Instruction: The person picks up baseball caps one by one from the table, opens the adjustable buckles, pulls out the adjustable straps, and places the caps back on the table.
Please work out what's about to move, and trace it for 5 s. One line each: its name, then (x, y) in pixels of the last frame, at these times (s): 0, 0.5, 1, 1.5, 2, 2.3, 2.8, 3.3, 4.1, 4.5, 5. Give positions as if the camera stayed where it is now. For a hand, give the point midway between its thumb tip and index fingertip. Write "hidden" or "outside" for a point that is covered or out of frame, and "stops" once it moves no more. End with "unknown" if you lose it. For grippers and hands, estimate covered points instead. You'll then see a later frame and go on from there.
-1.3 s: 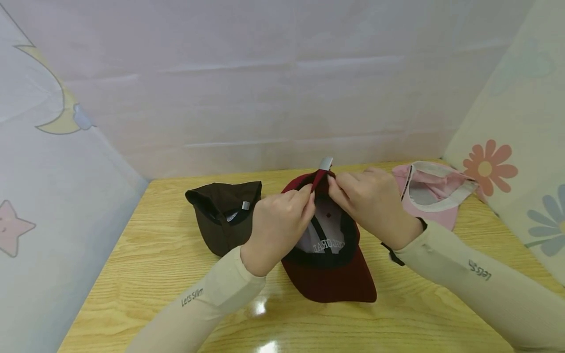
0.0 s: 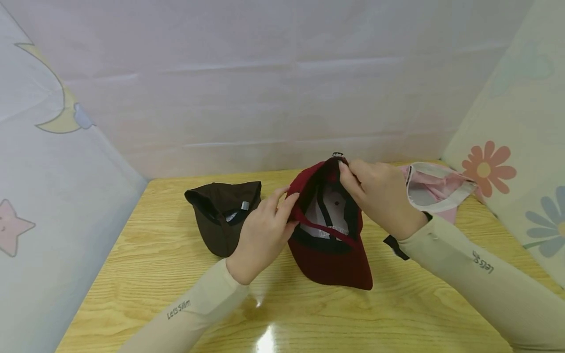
dark red baseball cap: (328, 224) (327, 219) (326, 218) (324, 219) (324, 218) (322, 218) (317, 209) (312, 205) (307, 200) stops
left hand: (302, 208) (291, 209) (288, 213) (289, 218) (296, 229) (295, 228) (286, 223) (280, 219) (276, 219) stops
right hand: (359, 176) (362, 177) (359, 179) (359, 180) (362, 181) (359, 183) (350, 181) (363, 193) (365, 214) (364, 221) (360, 234)

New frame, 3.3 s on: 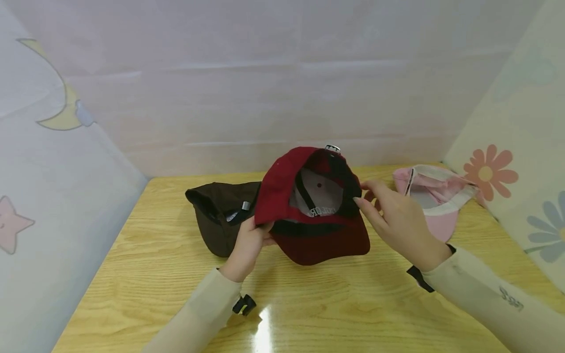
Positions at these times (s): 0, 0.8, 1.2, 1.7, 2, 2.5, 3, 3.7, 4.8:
dark red baseball cap: (313, 206) (308, 201) (308, 201) (307, 200) (310, 202) (316, 202) (324, 193) (330, 190) (328, 197)
right hand: (366, 195) (367, 216) (365, 223) (362, 236) (364, 243) (370, 241) (376, 239) (373, 234) (365, 231)

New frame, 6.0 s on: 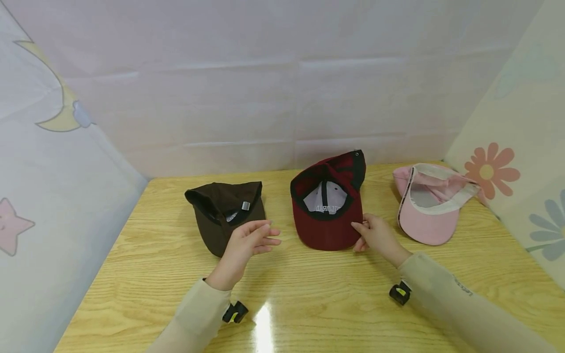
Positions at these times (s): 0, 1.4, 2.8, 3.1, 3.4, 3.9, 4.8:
right hand: (359, 225) (392, 221) (425, 223) (430, 224) (434, 222) (444, 221) (448, 228)

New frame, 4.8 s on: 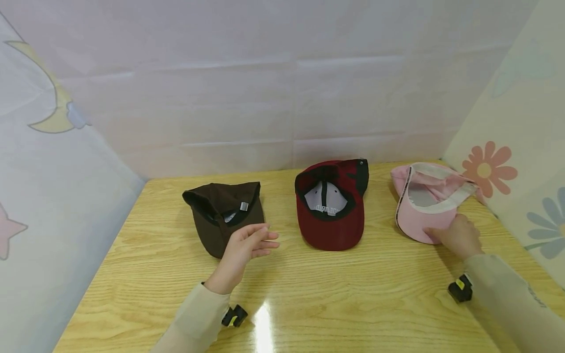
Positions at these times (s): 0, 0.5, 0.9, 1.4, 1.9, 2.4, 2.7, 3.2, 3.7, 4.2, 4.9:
pink baseball cap: (429, 200) (423, 200) (417, 199) (420, 192) (422, 182) (416, 177) (412, 177) (402, 178) (388, 183) (377, 187) (363, 196)
right hand: (447, 227) (449, 223) (440, 226) (449, 213) (453, 206) (448, 204) (447, 204) (440, 206) (427, 209) (420, 212) (409, 222)

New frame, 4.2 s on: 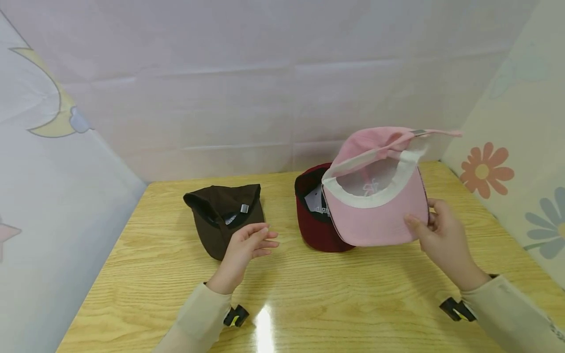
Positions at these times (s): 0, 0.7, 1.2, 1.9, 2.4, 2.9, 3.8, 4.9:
pink baseball cap: (376, 187) (362, 197) (358, 201) (350, 208) (347, 211) (341, 215) (338, 222) (314, 219)
left hand: (275, 228) (279, 230) (284, 224) (303, 209) (311, 206) (314, 205) (286, 202) (287, 185)
right hand: (419, 212) (409, 222) (404, 225) (396, 229) (395, 231) (395, 236) (402, 235) (362, 240)

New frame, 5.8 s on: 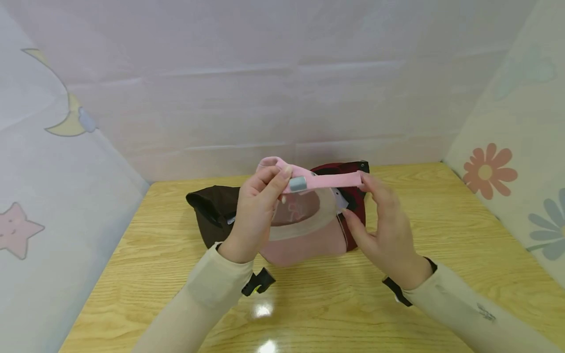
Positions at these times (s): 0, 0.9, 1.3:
right hand: (360, 194) (326, 178) (327, 178)

